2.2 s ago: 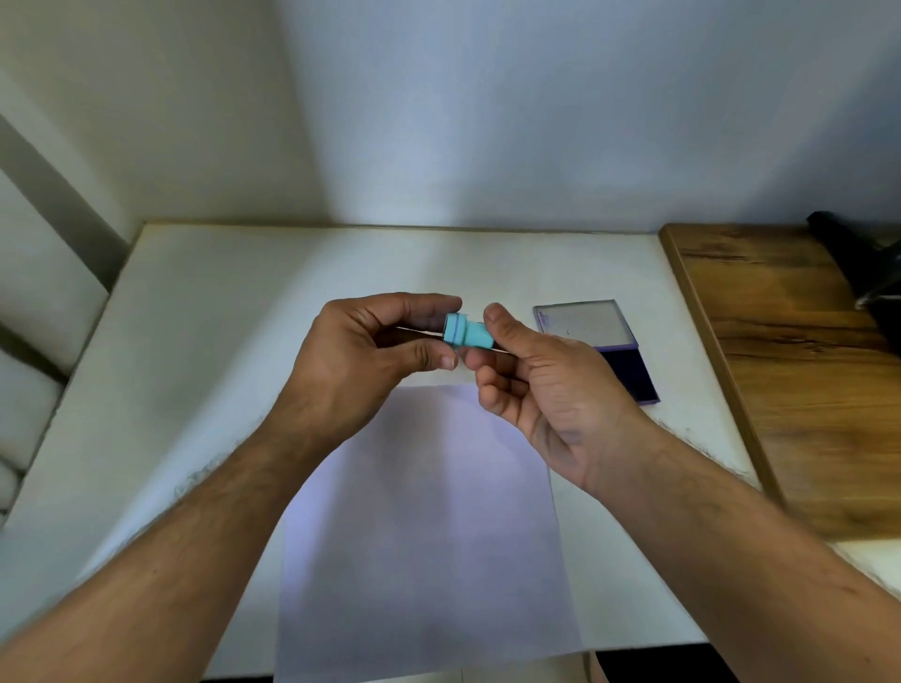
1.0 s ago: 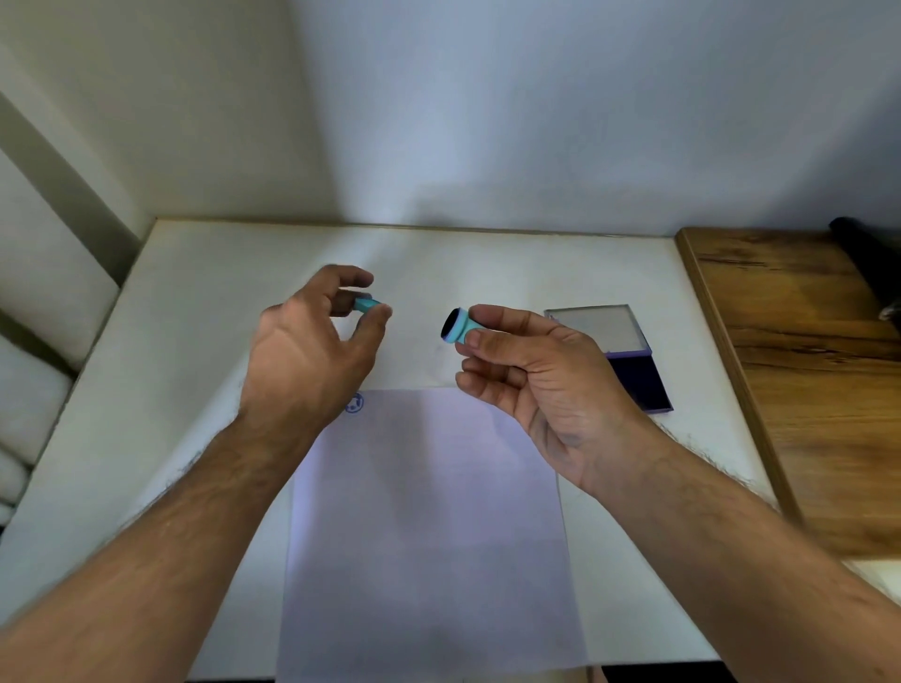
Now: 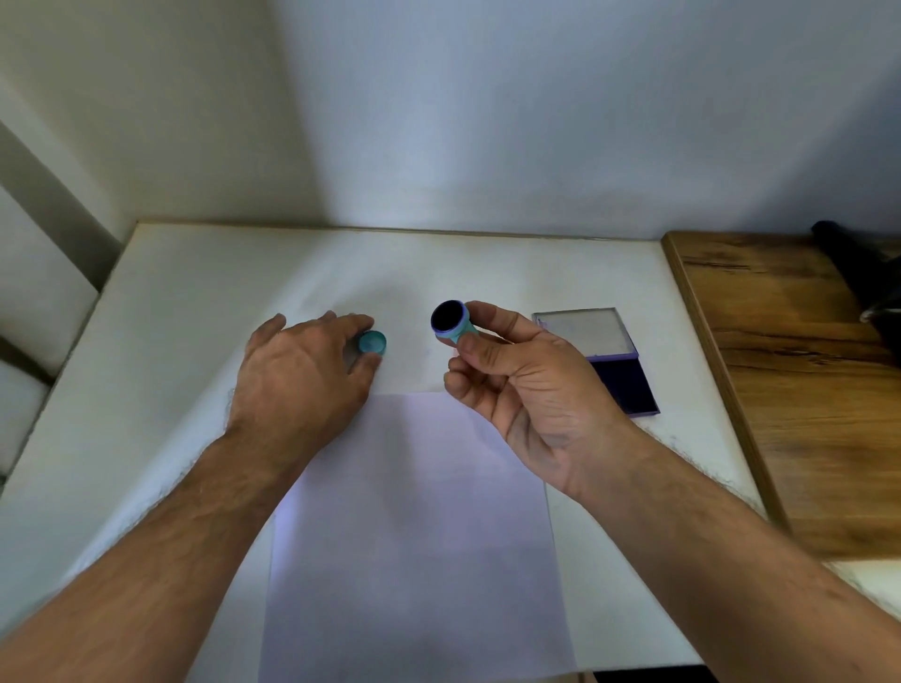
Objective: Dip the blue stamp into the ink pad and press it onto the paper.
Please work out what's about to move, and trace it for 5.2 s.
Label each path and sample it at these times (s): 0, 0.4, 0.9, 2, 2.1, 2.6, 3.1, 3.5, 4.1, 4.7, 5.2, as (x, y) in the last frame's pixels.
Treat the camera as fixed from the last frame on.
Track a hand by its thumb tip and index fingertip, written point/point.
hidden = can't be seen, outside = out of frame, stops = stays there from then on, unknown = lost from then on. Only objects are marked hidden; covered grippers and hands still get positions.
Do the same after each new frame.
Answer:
light blue stamp: (453, 323) (463, 318) (590, 359) (587, 394) (589, 396) (560, 368) (401, 380) (372, 400) (358, 403) stops
left hand: (370, 339)/(365, 310) (379, 339)/(408, 307) (434, 368)/(460, 332) (428, 352)/(452, 321) (414, 349)/(439, 318) (353, 338)/(371, 309) (326, 391)/(321, 351) (299, 423)/(310, 385) (307, 419)/(316, 385) (308, 419)/(319, 381) (305, 411)/(327, 381)
right hand: (448, 347)/(451, 314) (465, 337)/(455, 312) (584, 355)/(589, 321) (596, 404)/(602, 384) (603, 386)/(597, 371) (557, 359)/(560, 333) (418, 364)/(407, 361) (382, 393)/(395, 367) (349, 402)/(373, 368) (344, 401)/(366, 372) (344, 400)/(361, 368)

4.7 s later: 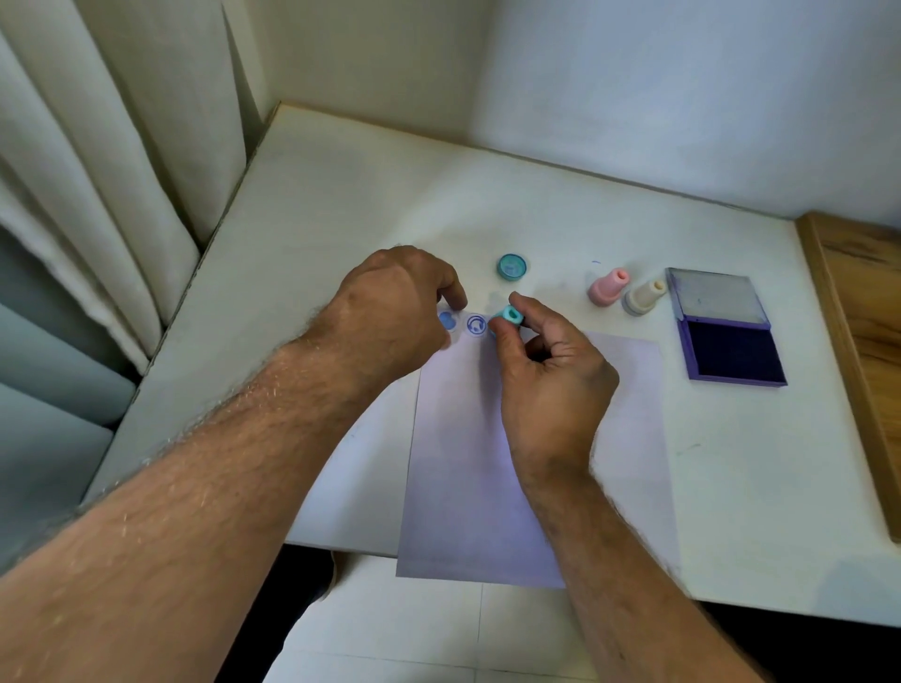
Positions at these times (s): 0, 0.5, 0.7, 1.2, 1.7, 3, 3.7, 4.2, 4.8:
light blue stamp: (508, 320) (509, 316) (508, 316) (535, 303) (604, 330) (598, 298) (609, 283) (611, 294) (605, 290)
light blue stamp cap: (511, 266) (511, 266) (511, 266) (511, 266) (511, 266) (538, 234) (630, 254) (610, 276) (607, 272)
left hand: (450, 327)/(462, 293) (449, 319)/(471, 295) (445, 319)/(468, 297) (448, 315)/(468, 294) (458, 273)/(470, 259) (559, 236)/(573, 205) (621, 257)/(612, 256) (596, 283)/(618, 258) (587, 290)/(619, 256)
right hand: (500, 313)/(521, 290) (497, 313)/(511, 287) (493, 314)/(511, 283) (533, 301)/(541, 279) (610, 341)/(613, 324) (612, 307)/(613, 286) (620, 296)/(624, 270) (614, 303)/(628, 273) (640, 284)/(618, 280)

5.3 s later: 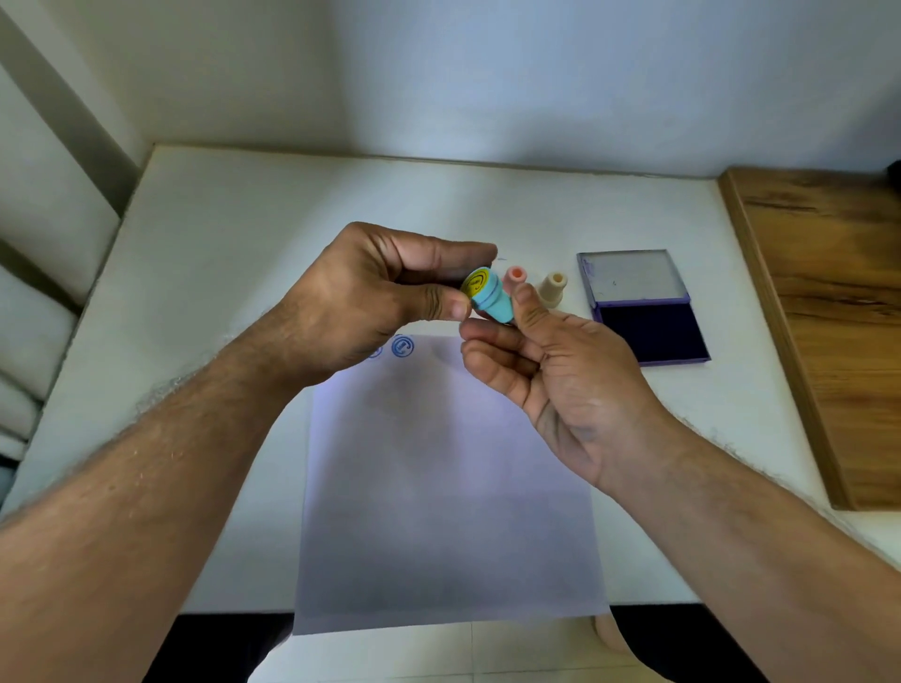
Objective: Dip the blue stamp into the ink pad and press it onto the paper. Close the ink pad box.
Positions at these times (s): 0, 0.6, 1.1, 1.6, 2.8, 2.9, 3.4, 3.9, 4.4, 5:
light blue stamp: (494, 300) (442, 282) (452, 290) hidden (473, 288) stops
light blue stamp cap: (479, 286) (430, 290) (446, 304) hidden hidden hidden hidden hidden (472, 304) (472, 304)
purple ink pad box: (642, 303) (642, 303) (642, 303) (642, 303) (643, 307) (641, 306) (644, 303) (676, 324) (680, 340) (672, 331)
left hand: (460, 310)/(486, 253) (353, 261)/(389, 205) (368, 261)/(399, 217) (452, 303)/(497, 264) (624, 280)/(608, 250) (616, 281)/(607, 251) (635, 280)/(637, 233) (674, 314)/(693, 283) (662, 370)/(685, 322) (678, 365)/(655, 304)
right hand: (515, 277)/(475, 306) (451, 271)/(443, 236) (452, 274)/(453, 237) (589, 335)/(606, 281) (610, 375)/(695, 299) (612, 368)/(694, 301) (620, 358)/(697, 300) (633, 362)/(727, 285) (730, 328)/(727, 284) (698, 338)/(705, 291)

